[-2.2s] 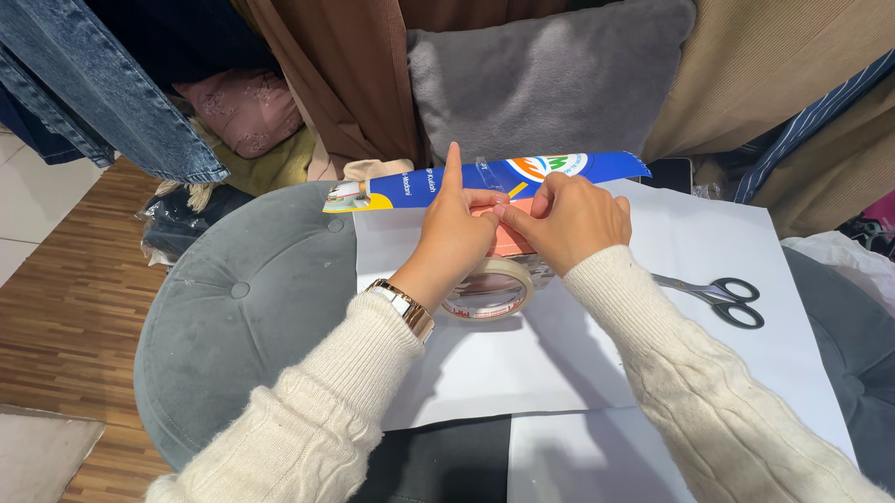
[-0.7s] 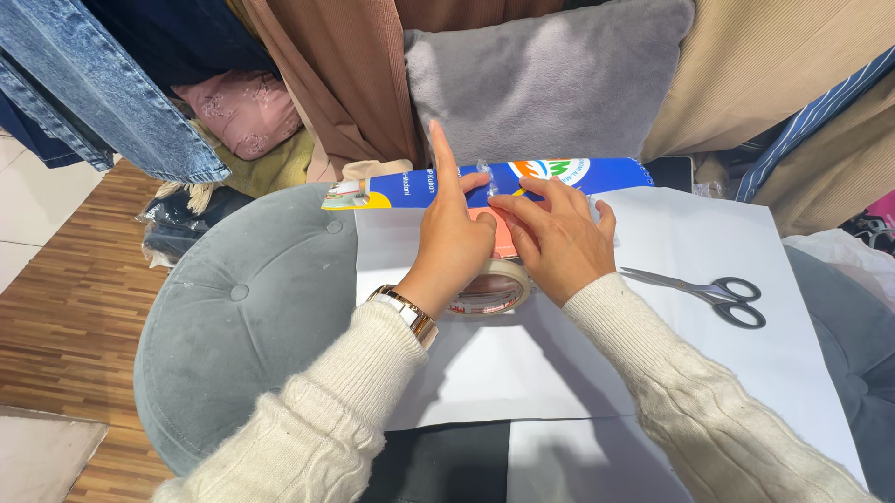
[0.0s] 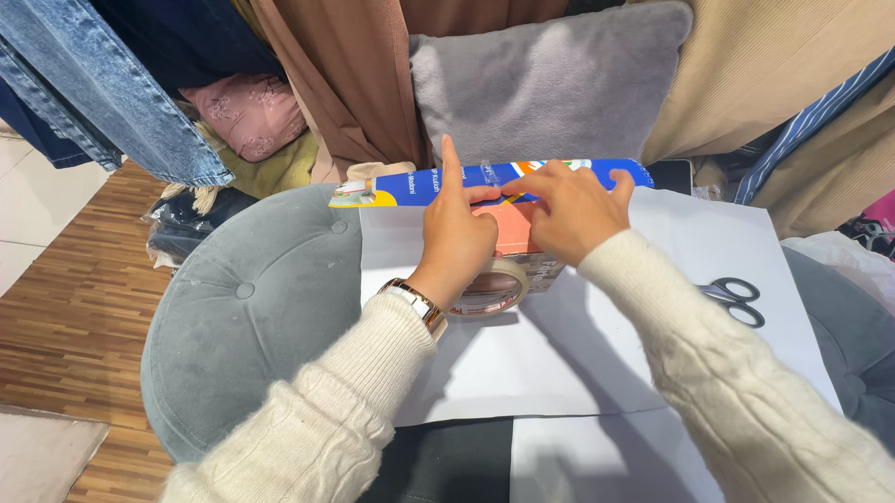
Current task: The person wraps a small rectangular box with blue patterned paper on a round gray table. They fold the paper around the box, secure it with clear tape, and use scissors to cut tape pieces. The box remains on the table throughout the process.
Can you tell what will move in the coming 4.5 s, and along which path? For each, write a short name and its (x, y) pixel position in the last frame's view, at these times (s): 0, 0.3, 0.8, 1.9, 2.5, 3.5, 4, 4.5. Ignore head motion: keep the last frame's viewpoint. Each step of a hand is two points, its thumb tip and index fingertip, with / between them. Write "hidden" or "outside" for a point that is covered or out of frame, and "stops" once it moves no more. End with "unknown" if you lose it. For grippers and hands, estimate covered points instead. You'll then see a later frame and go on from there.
roll of clear tape: (482, 288) (488, 288) (487, 288) (488, 288) (488, 288) (496, 270) (605, 266) (651, 236)
small piece of clear tape: (488, 175) (492, 172) (491, 141) (550, 184) (552, 199) hidden hidden hidden
left hand: (482, 221)/(442, 139) (485, 220)/(435, 137) (484, 224)/(434, 140) (485, 221)/(436, 144) (485, 222)/(434, 144) (497, 168)/(428, 125) (572, 175)/(470, 56) (675, 158)/outside
right hand: (534, 208)/(510, 198) (492, 153)/(491, 143) (499, 122)/(502, 123) (554, 187)/(555, 179) (550, 208)/(553, 189) (559, 189)/(547, 187) (612, 225)/(592, 209) (684, 218)/(663, 201)

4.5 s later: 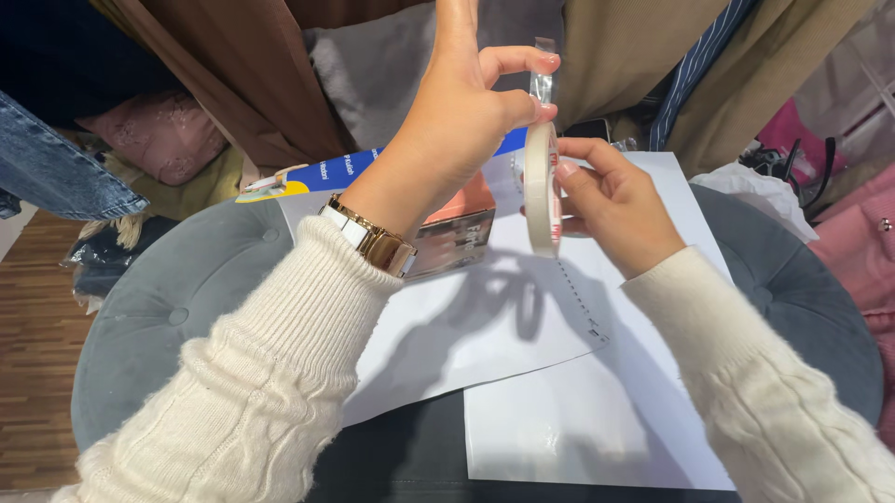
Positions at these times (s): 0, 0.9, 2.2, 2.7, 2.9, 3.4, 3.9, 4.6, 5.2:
roll of clear tape: (543, 189) (547, 156) (572, 211) (565, 190) (567, 202) (558, 204) (523, 213) (303, 242) (325, 281)
black-handled scissors: (582, 217) (656, 213) (680, 111) (739, 138) (751, 176) (717, 179) (647, 255) (619, 220) (497, 245)
small piece of clear tape: hidden hidden hidden hidden hidden (605, 94) (551, 84) (282, 117) (331, 175)
left hand: (536, 109)/outside (560, 85)/outside (579, 127)/outside (582, 128)/outside (586, 126)/outside (589, 141)/outside (544, 136)/outside (280, 167)/outside (328, 213)/(132, 44)
right hand: (573, 167)/(557, 155) (669, 239)/(677, 226) (593, 180)/(624, 150) (739, 197)/(737, 167) (758, 222)/(767, 194) (740, 223)/(760, 203) (678, 278)/(686, 264) (666, 201)/(653, 207) (334, 148)/(343, 154)

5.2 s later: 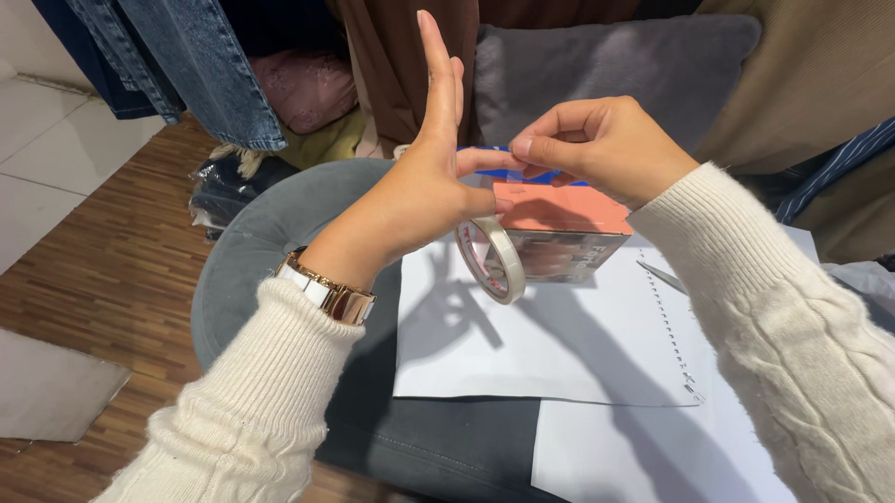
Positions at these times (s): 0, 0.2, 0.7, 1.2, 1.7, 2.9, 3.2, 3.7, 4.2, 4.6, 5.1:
roll of clear tape: (489, 257) (475, 259) (468, 260) (454, 267) (451, 271) (451, 273) (450, 269) (450, 269) (483, 268) (424, 233) (406, 208)
blue patterned wrapping paper with white back: (538, 310) (538, 310) (538, 310) (523, 314) (522, 311) (525, 310) (525, 310) (525, 310) (525, 310) (530, 316) (527, 245)
small piece of clear tape: (515, 165) (515, 152) (498, 164) (491, 183) (488, 191) hidden hidden hidden hidden hidden hidden
left hand: (508, 198)/(420, 15) (498, 206)/(427, 41) (478, 217)/(439, 68) (467, 235)/(446, 97) (470, 236)/(445, 94) (466, 234)/(445, 95) (465, 233)/(443, 93) (469, 232)/(445, 89) (483, 195)/(477, 37) (433, 127)/(466, 94) (437, 130)/outside
right hand: (520, 142)/(516, 149) (525, 122)/(523, 128) (511, 141)/(508, 154) (494, 167)/(498, 177) (487, 189)/(497, 180) (602, 161)/(619, 130) (598, 221)/(633, 174) (589, 159)/(630, 140) (525, 409)/(520, 359) (567, 371)/(565, 359) (566, 215)/(572, 210)

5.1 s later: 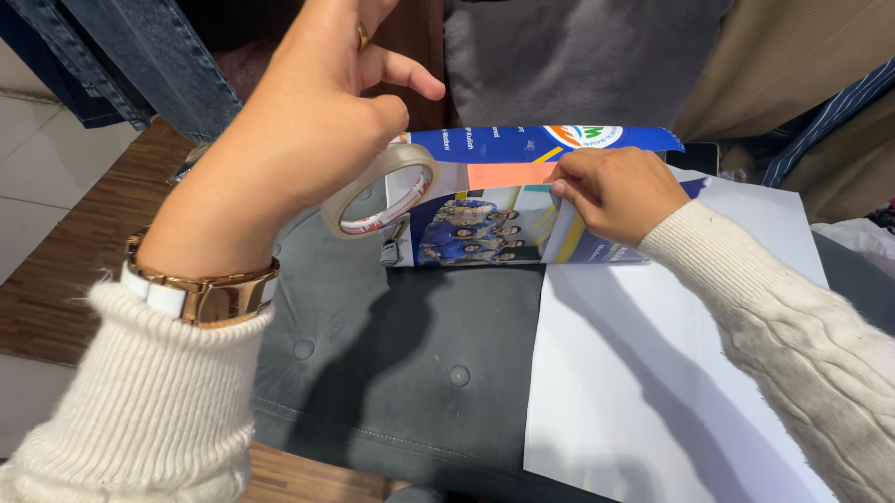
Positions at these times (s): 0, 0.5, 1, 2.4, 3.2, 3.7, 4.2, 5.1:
roll of clear tape: (379, 191) (506, 278) (569, 265) (730, 201) (730, 201) (711, 188) (713, 162) (724, 296)
black-handled scissors: (645, 241) (645, 241) (645, 241) outside (820, 89) (815, 111) (867, 195) (840, 238)
blue patterned wrapping paper with white back: (517, 224) (544, 218) (546, 226) (602, 284) stops
left hand: (404, 104)/outside (532, 175)/outside (584, 197)/(582, 28) (723, 99)/outside (768, 91)/outside (774, 57)/outside (728, 66)/outside (725, 89)/outside
right hand: (555, 189)/(561, 184) (554, 198)/(565, 191) (584, 218)/(593, 193) (862, 127)/(868, 127) (730, 159)/(762, 115) (746, 180)/(763, 146) (875, 262)/outside (880, 282)/outside

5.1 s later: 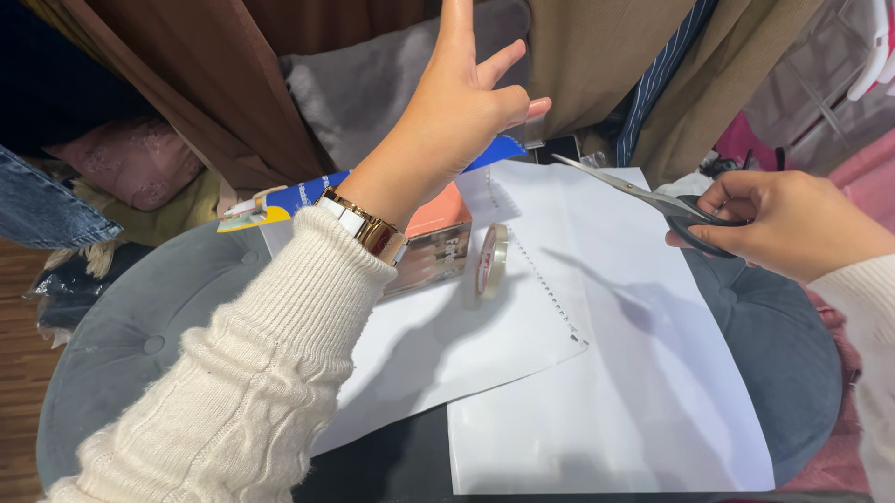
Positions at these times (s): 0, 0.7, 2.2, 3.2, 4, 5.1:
black-handled scissors: (660, 204) (642, 286) stops
blue patterned wrapping paper with white back: (441, 314) (441, 314) (441, 314) (391, 251) (384, 253) (375, 254)
small piece of clear tape: (534, 129) (462, 196) (335, 222) hidden hidden (389, 207)
left hand: (516, 103)/outside (448, 176)/(378, 60) (300, 189)/(189, 71) (376, 240)/(363, 234) (381, 230)/(376, 110) (355, 187)/(245, 77)
right hand: (703, 232)/(718, 222) (593, 292)/(608, 318) (481, 406)/(472, 391) (421, 206)/(428, 204) (406, 221)/(409, 210) (389, 211)/(393, 223)

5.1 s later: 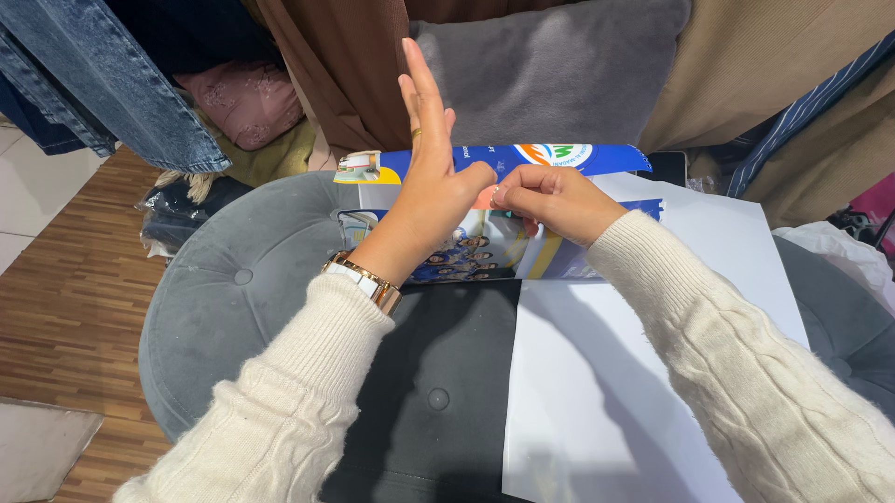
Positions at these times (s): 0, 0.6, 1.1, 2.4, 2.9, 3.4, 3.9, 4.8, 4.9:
small piece of clear tape: (498, 194) (500, 199) hidden (452, 149) (445, 176) (439, 221) (432, 225) hidden hidden
left hand: (479, 169)/(410, 43) (461, 196)/(459, 106) (472, 225)/(456, 167) (452, 233)/(427, 128) (437, 229)/(429, 132) (435, 223)/(424, 134) (435, 220)/(435, 140) (438, 207)/(433, 130) (436, 202)/(435, 129)
right hand: (497, 199)/(497, 211) (501, 188)/(504, 205) (507, 199)/(522, 174) (462, 187)/(463, 177) (460, 176)/(475, 202) (444, 213)/(453, 239) (437, 223)/(455, 240) (437, 218)/(471, 241) (474, 202)/(494, 214)

